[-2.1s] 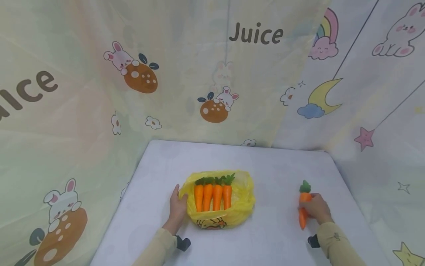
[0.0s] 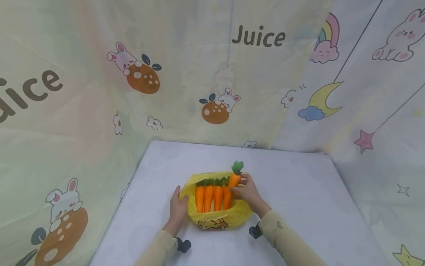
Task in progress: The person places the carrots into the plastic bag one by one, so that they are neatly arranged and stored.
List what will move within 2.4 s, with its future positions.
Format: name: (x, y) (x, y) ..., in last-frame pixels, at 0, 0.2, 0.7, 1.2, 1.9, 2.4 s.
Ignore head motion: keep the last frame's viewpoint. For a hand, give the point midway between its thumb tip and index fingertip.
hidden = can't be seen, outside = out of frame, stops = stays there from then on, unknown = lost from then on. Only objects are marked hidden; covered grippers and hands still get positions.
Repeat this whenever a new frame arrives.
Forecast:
orange toy carrot with green leaves: (234, 182) (232, 187) (233, 191) (237, 193) stops
right hand: (236, 183) (233, 190) (235, 193) (242, 194) stops

